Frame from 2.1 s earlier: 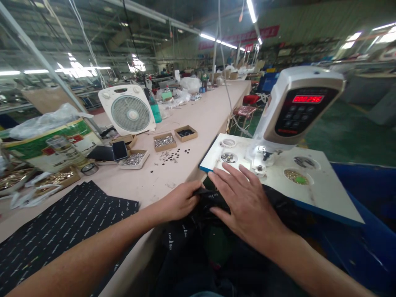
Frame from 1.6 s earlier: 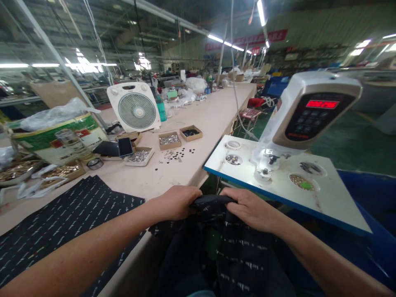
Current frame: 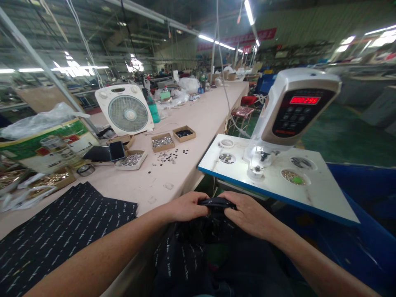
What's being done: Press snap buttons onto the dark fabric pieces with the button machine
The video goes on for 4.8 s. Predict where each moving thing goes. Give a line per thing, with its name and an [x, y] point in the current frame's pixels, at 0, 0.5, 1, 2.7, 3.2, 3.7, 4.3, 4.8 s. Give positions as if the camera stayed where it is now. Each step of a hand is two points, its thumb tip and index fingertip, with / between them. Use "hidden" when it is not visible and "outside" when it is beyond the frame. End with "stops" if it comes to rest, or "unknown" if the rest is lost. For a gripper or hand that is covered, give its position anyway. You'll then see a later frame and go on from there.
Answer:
dark printed fabric piece: [207, 239] [210, 240] [215, 250] hidden hidden hidden [233, 264] [232, 261]
small silver snap part: hidden hidden hidden [150, 171] [153, 163] [213, 197] [233, 249] [232, 257]
left hand: [207, 213]/[209, 211] [204, 223]/[206, 219] [209, 226]/[210, 221] unknown
right hand: [227, 209]/[217, 207] [220, 213]/[221, 214] [224, 218]/[216, 212] [153, 172]/[151, 172] [155, 170]/[153, 172] [212, 200]/[213, 198] [239, 253]/[236, 240] [237, 261]/[232, 246]

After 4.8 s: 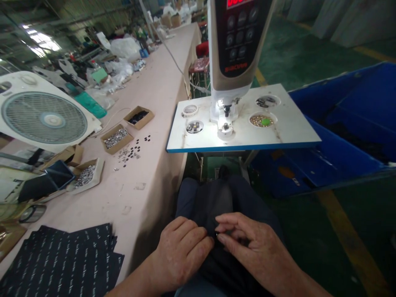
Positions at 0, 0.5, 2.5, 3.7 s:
dark printed fabric piece: [217, 239] [212, 241] [208, 233] [205, 251]
left hand: [206, 246]/[213, 243] [199, 246]/[208, 242] [213, 255]/[208, 242] [204, 239]/[201, 236]
right hand: [222, 235]/[214, 222] [219, 235]/[207, 222] [216, 239]/[193, 220] [212, 229]/[200, 210]

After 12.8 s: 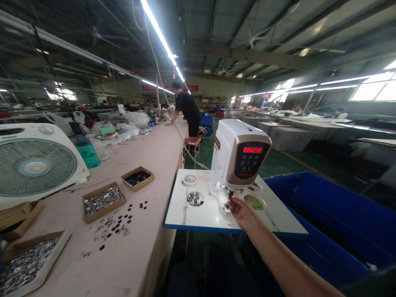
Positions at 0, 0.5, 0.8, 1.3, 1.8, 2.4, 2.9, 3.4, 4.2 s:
dark printed fabric piece: hidden hidden hidden outside outside outside [239, 250] [234, 225] [234, 224]
right hand: [229, 198]/[233, 197] [229, 195]/[233, 196] [232, 205]/[232, 208] outside outside [250, 270]/[256, 286] [238, 221]/[240, 230] [231, 201]/[233, 207] [229, 200]/[227, 203]

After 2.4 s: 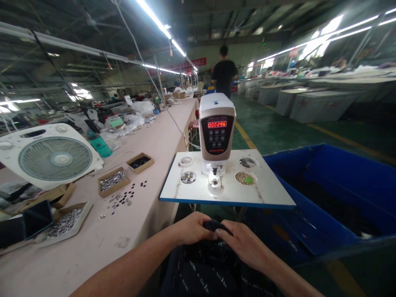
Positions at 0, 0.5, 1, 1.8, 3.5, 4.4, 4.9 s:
dark printed fabric piece: [210, 260] [215, 215] [218, 198] [218, 197] [217, 197] hidden hidden
left hand: [221, 240]/[210, 237] [219, 198]/[218, 199] [217, 180]/[217, 180] [216, 180]/[215, 180] [210, 179]/[208, 177] outside outside
right hand: [218, 229]/[222, 241] [218, 193]/[221, 201] [217, 177]/[220, 182] [217, 177]/[216, 179] [222, 176]/[221, 177] unknown

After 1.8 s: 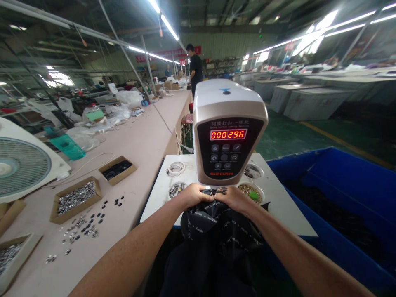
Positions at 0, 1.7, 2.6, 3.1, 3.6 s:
left hand: [214, 201]/[212, 198] [206, 198]/[203, 193] unknown

